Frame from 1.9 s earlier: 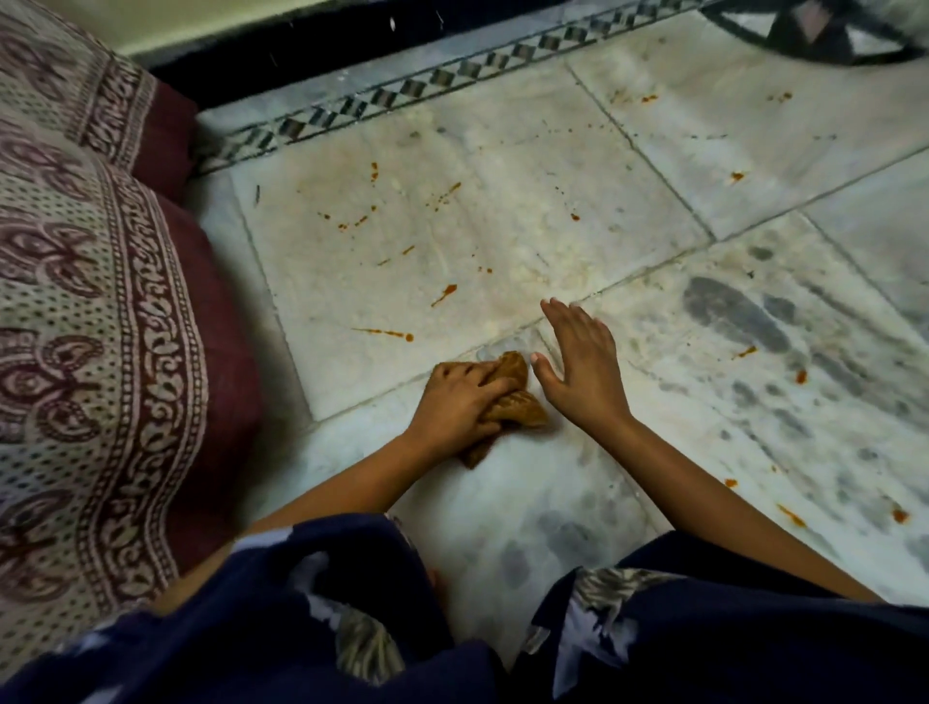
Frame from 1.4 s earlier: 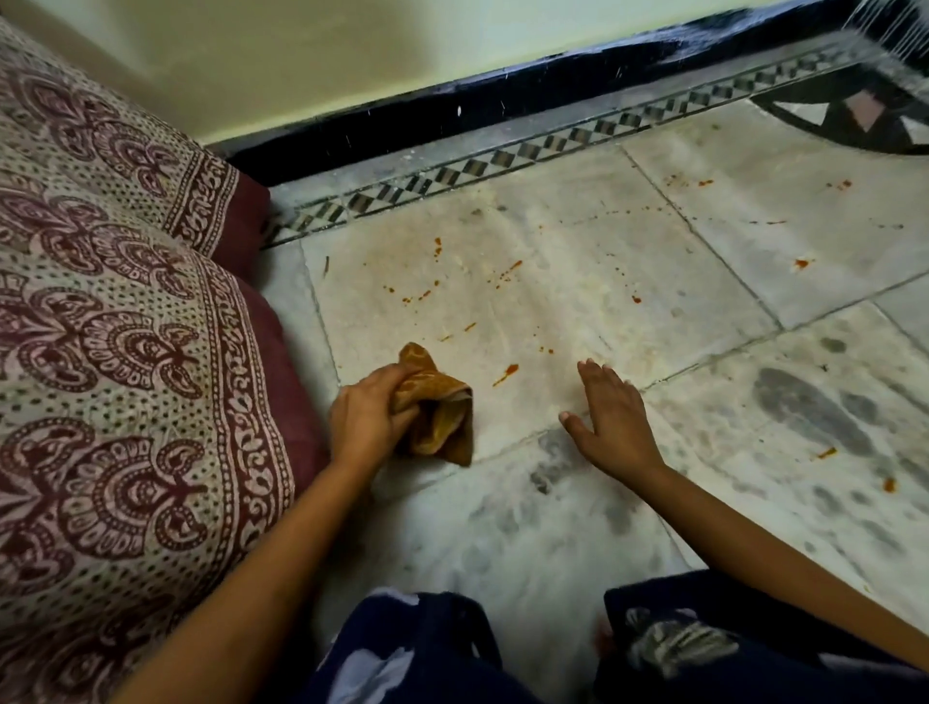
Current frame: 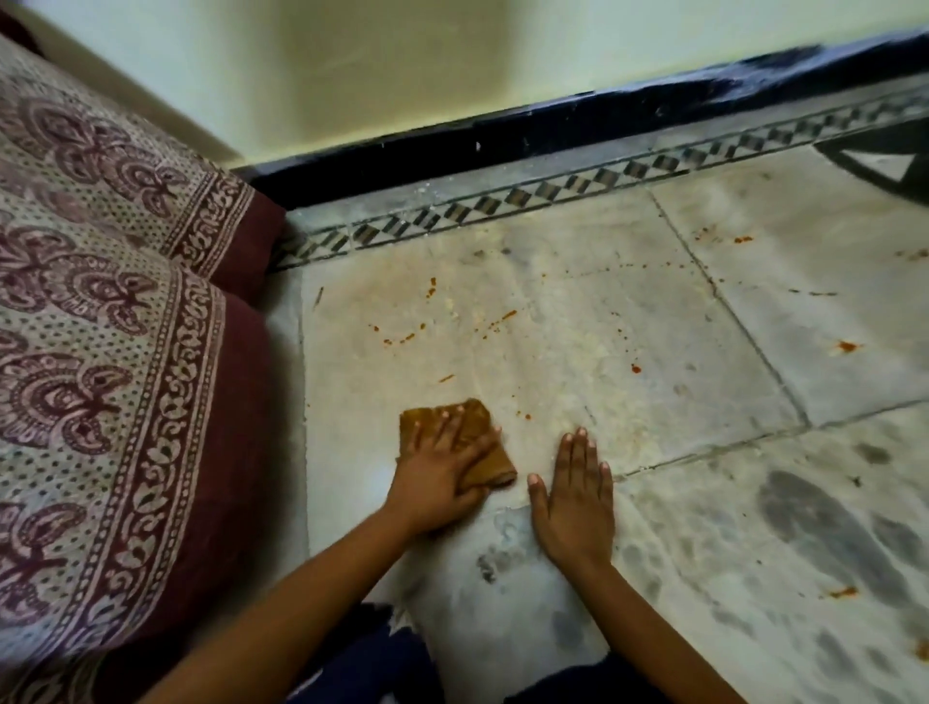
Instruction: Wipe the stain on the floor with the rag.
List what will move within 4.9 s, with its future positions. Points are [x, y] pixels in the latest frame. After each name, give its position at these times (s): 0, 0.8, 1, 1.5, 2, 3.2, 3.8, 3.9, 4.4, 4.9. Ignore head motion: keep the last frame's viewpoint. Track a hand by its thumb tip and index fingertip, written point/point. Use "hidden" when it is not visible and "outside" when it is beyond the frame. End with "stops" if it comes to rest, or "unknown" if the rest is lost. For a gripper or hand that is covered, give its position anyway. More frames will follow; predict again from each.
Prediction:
brown patterned rag: [457, 443] [438, 392] [511, 380] [521, 380] [525, 368] [639, 381] [625, 297] [643, 267] [655, 253] [618, 237]
left hand: [485, 486]/[495, 420] [468, 411]/[470, 369] [547, 405]/[546, 365] [559, 408]/[557, 367] [557, 390]/[559, 350] [655, 426]/[670, 362] [644, 312]/[652, 274] [667, 282]/[669, 245] [679, 269]/[676, 240] [650, 254]/[638, 222]
right hand: [536, 473]/[575, 435] [582, 459]/[624, 422] [582, 458]/[624, 422] [589, 457]/[627, 418] [655, 435]/[703, 404] [720, 402]/[761, 384] [706, 365]/[751, 350] stops

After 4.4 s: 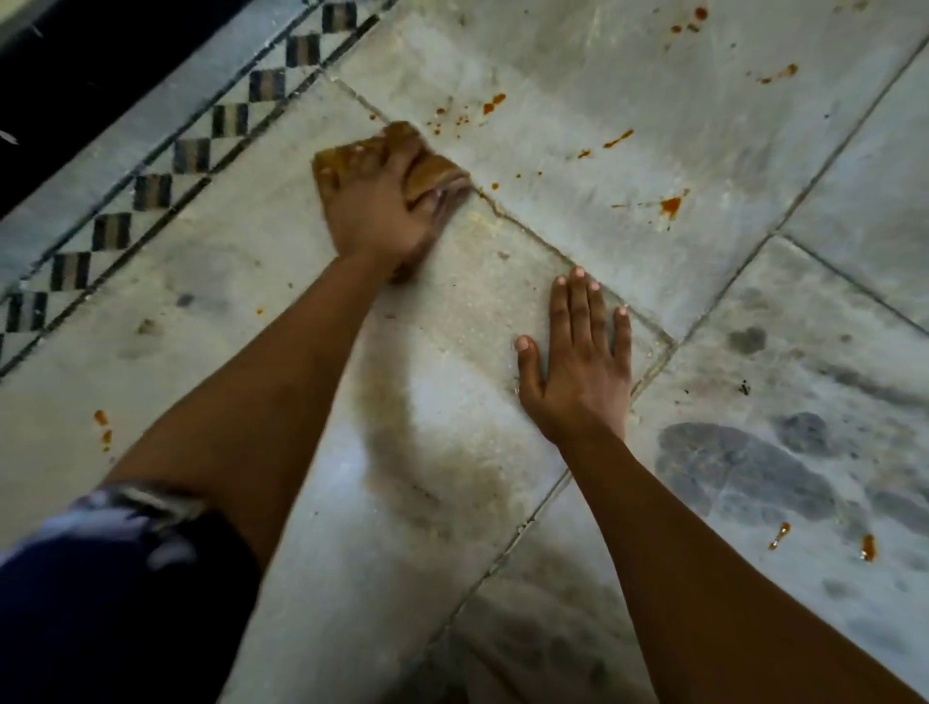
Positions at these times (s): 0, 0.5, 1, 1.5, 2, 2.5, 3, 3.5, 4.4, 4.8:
brown patterned rag: [395, 186] [331, 187] [422, 197] [431, 224] [373, 203] [334, 247] [287, 313] [214, 356] [249, 377] [140, 427]
left hand: [436, 197]/[410, 148] [387, 194]/[348, 146] [458, 203]/[455, 158] [464, 256]/[459, 198] [409, 224]/[402, 168] [364, 273]/[360, 214] [317, 337]/[312, 269] [245, 368]/[236, 303] [285, 398]/[267, 331] [174, 438]/[155, 378]
right hand: [527, 335]/[567, 280] [528, 335]/[568, 277] [497, 327]/[544, 277] [493, 327]/[544, 278] [492, 328]/[538, 279] [492, 329]/[539, 278] [491, 331]/[537, 277] [379, 387]/[406, 322] [377, 384]/[405, 319] [299, 496]/[325, 407]

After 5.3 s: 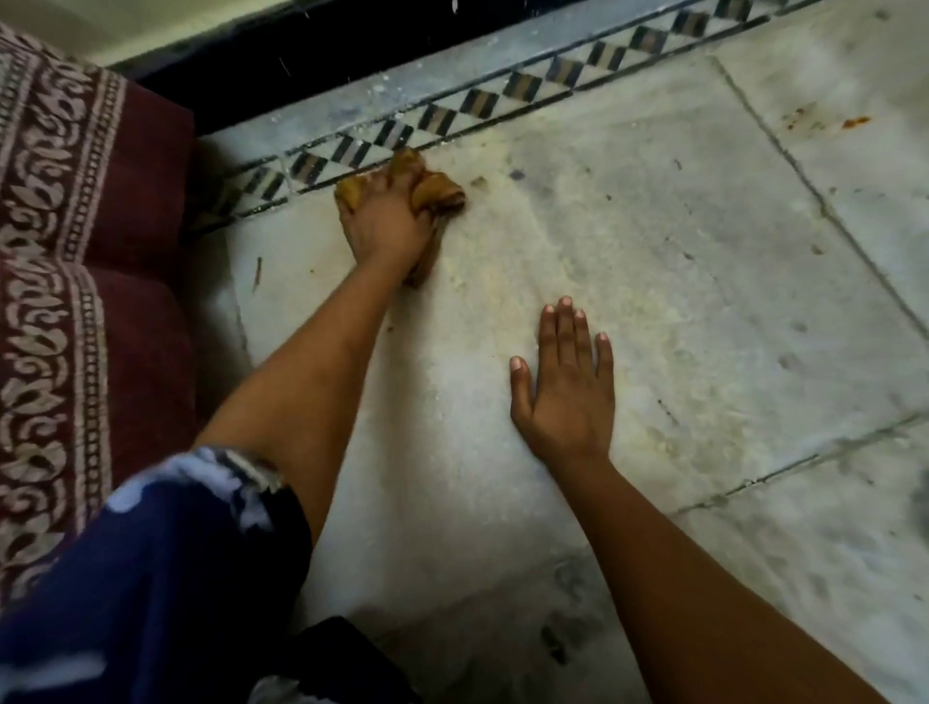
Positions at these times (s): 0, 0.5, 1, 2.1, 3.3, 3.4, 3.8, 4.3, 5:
brown patterned rag: [406, 199] [357, 192] [430, 212] [416, 345] [466, 287] [394, 306] [436, 206] [572, 292] outside
left hand: [427, 208]/[413, 166] [387, 191]/[359, 158] [456, 222]/[449, 178] [442, 386]/[447, 326] [496, 326]/[500, 265] [423, 352]/[431, 291] [459, 229]/[451, 179] [618, 233]/[610, 201] outside
right hand: [520, 358]/[556, 307] [522, 357]/[556, 307] [522, 358]/[556, 307] [521, 358]/[557, 308] [526, 356]/[562, 308] [526, 355]/[562, 308] [526, 355]/[560, 305] [730, 388]/[742, 306] outside

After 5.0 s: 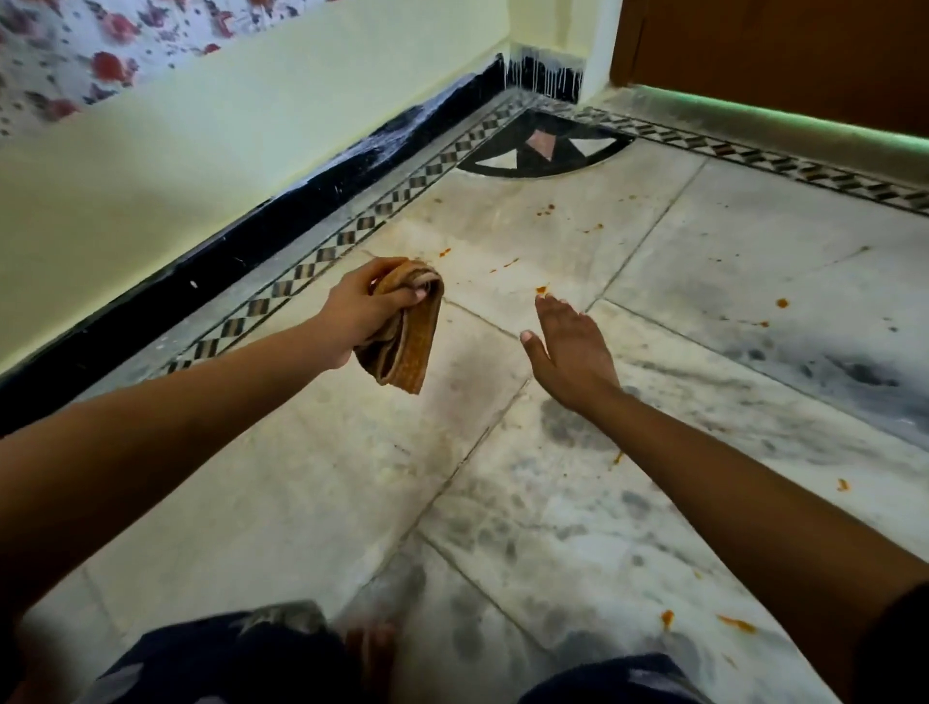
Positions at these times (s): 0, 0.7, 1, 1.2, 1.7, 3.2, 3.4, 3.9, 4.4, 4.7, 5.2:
brown patterned rag: [402, 327] [396, 255] [402, 247] [443, 243] [457, 239] [456, 197] [489, 233] [545, 219] [559, 223] [555, 195] [567, 210]
left hand: [425, 285]/[412, 262] [405, 242]/[380, 210] [432, 239]/[411, 222] [473, 260]/[464, 237] [478, 254]/[476, 237] [479, 199]/[467, 189] [500, 252]/[506, 233] [560, 235]/[564, 217] [568, 241]/[579, 224] [577, 206]/[571, 195] [589, 209]/[585, 195]
right hand: [527, 330]/[542, 292] [537, 296]/[570, 275] [534, 300]/[567, 281] [534, 301]/[565, 281] [533, 301]/[565, 282] [557, 271]/[590, 254] [560, 269]/[591, 253] [559, 270]/[590, 256] [559, 269]/[591, 255] [559, 267]/[591, 250] [620, 265]/[656, 249]

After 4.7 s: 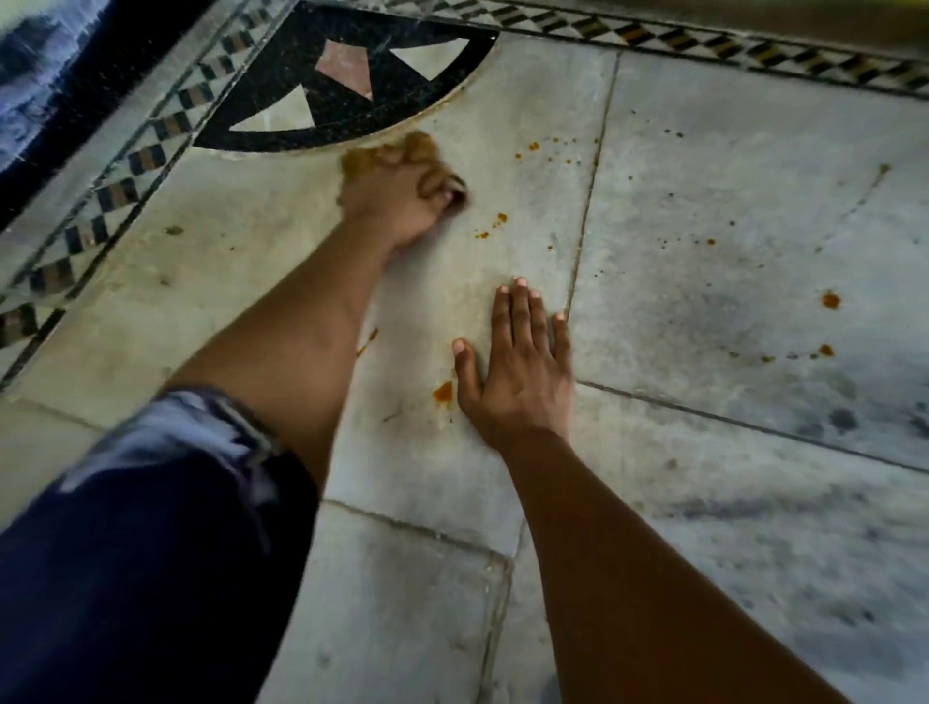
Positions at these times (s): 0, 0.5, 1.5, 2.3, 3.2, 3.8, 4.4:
brown patterned rag: [404, 174] [434, 196] [470, 135] [589, 152] [573, 99] [548, 153] [521, 258]
left hand: [451, 190]/[433, 166] [473, 191]/[456, 162] [502, 152]/[469, 79] [608, 168]/[618, 127] [602, 81]/[593, 53] [579, 156]/[584, 102] [535, 280]/[559, 215]
right hand: [465, 339]/[510, 281] [565, 296]/[614, 248] [567, 295]/[610, 250] [563, 295]/[608, 250] [564, 301]/[605, 261] [563, 300]/[605, 261] [559, 292]/[606, 249]

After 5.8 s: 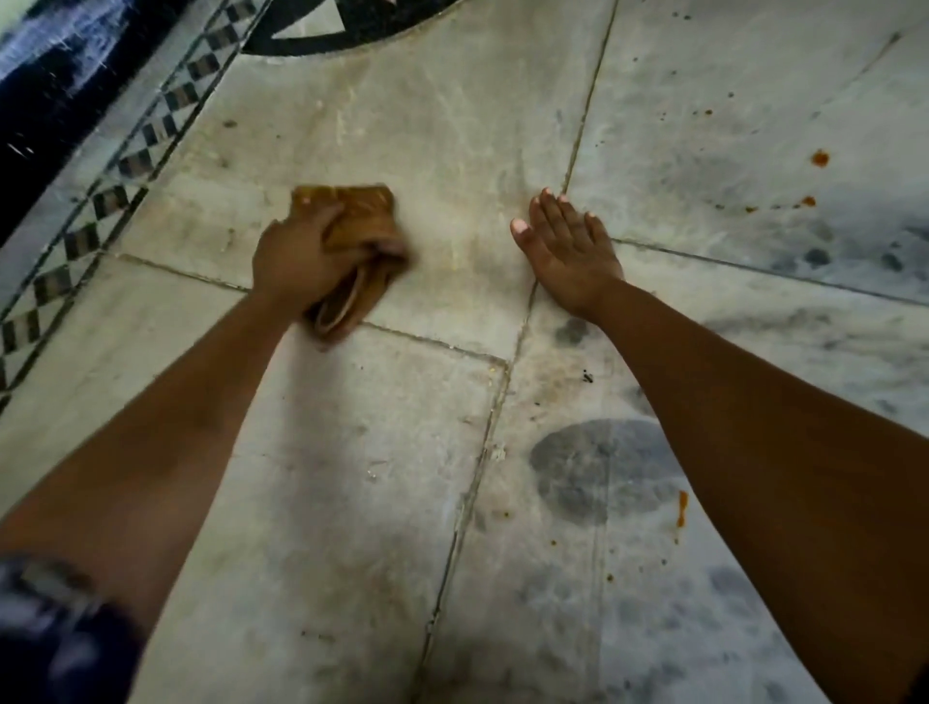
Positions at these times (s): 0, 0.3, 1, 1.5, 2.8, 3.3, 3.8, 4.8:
brown patterned rag: [353, 254] [477, 239] [482, 292] [435, 191] hidden hidden hidden hidden
left hand: [378, 243]/[348, 205] [518, 274]/[488, 200] [503, 342]/[492, 260] [475, 210]/[438, 159] unknown
right hand: [517, 227]/[534, 197] [527, 221]/[532, 198] [526, 216]/[535, 194] [533, 200]/[537, 189] unknown

